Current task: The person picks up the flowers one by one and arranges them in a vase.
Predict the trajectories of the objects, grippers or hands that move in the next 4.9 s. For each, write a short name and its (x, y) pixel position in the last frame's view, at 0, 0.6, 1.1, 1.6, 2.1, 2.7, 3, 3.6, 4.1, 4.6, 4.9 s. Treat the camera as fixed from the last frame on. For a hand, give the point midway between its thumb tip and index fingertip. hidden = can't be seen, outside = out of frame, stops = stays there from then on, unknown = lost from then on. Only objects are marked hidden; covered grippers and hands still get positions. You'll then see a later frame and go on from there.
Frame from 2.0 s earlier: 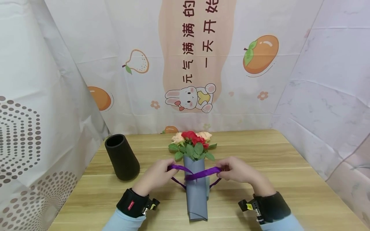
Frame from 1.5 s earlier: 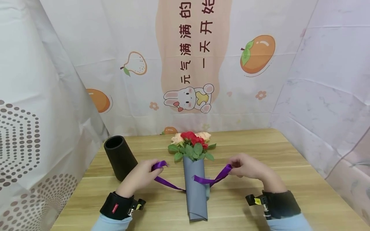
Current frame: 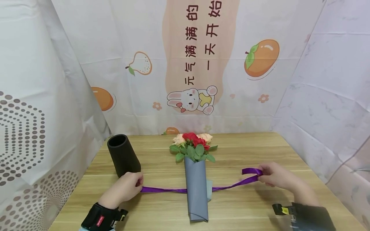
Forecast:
left hand: (143, 188) (138, 195) (136, 195) (135, 190) (146, 176) (167, 166) (175, 167) (183, 170) (190, 175) stops
right hand: (263, 180) (274, 187) (277, 186) (281, 178) (273, 164) (242, 155) (227, 157) (215, 161) (210, 167) (208, 173) (206, 177)

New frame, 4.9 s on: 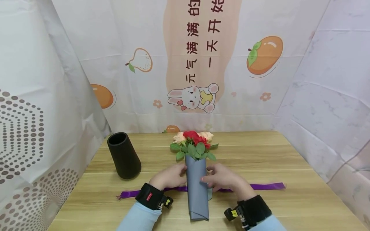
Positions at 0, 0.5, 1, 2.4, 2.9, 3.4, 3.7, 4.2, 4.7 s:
left hand: (191, 175) (191, 176) (192, 175) (190, 171) (192, 168) (187, 174) (186, 173) (195, 170) (201, 173)
right hand: (207, 176) (207, 176) (207, 175) (208, 177) (208, 176) (211, 172) (211, 169) (207, 168) (208, 168)

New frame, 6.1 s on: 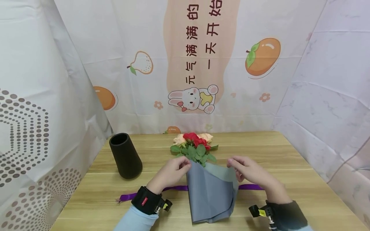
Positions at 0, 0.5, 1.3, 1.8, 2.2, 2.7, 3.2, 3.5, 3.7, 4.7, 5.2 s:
left hand: (194, 167) (194, 168) (194, 169) (198, 167) (207, 169) (211, 172) (211, 176) (211, 175) (209, 173) (197, 167) (185, 167)
right hand: (232, 166) (245, 175) (259, 185) (251, 170) (242, 170) (229, 175) (227, 179) (227, 179) (227, 179) (227, 170) (223, 172)

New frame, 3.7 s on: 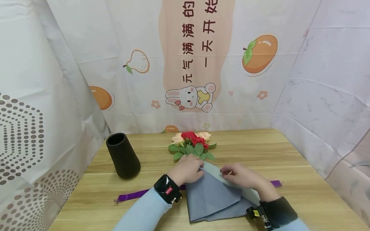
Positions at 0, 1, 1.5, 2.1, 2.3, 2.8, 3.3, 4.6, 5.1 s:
gray-blue and green wrapping paper: (210, 194) (209, 194) (206, 194) (196, 194) stops
left hand: (207, 172) (195, 166) (183, 166) (164, 173) (160, 180) (153, 188) (148, 186) (167, 164) (171, 179)
right hand: (225, 177) (225, 168) (221, 171) (212, 173) (208, 174) (199, 180) (195, 182) (217, 163) (221, 173)

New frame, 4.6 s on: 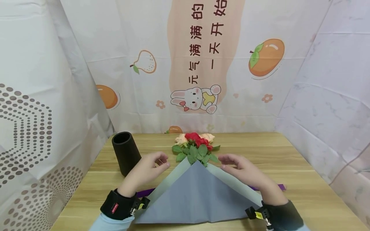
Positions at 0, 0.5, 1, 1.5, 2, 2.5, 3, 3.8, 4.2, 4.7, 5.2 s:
gray-blue and green wrapping paper: (199, 197) (199, 197) (199, 196) (200, 196) (201, 198) (202, 201) (204, 200) (203, 208) stops
left hand: (172, 164) (175, 180) (176, 187) (174, 189) (174, 197) (172, 200) (170, 209) (163, 224) (164, 223) (165, 218) (176, 210)
right hand: (222, 164) (226, 175) (230, 181) (236, 186) (239, 190) (242, 199) (246, 212) (253, 224) (253, 223) (251, 220) (238, 209)

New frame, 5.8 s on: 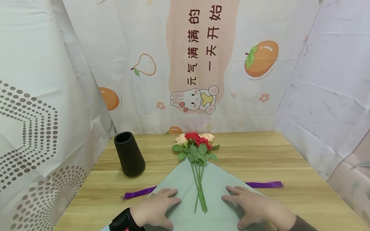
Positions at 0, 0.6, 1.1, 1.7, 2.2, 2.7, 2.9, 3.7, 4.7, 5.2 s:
purple ribbon: (264, 185) (264, 182) (264, 177) (262, 172) (262, 170) (261, 170) (262, 170) (266, 170) stops
gray-blue and green wrapping paper: (202, 203) (203, 201) (205, 196) (204, 193) (205, 191) (205, 192) (205, 192) (210, 192) (213, 195) (213, 195)
left hand: (181, 218) (183, 210) (185, 201) (185, 193) (185, 190) (183, 195) (184, 194) (189, 193) unknown
right hand: (234, 216) (234, 210) (234, 202) (233, 195) (234, 192) (235, 198) (236, 198) (241, 198) (244, 203) (244, 203)

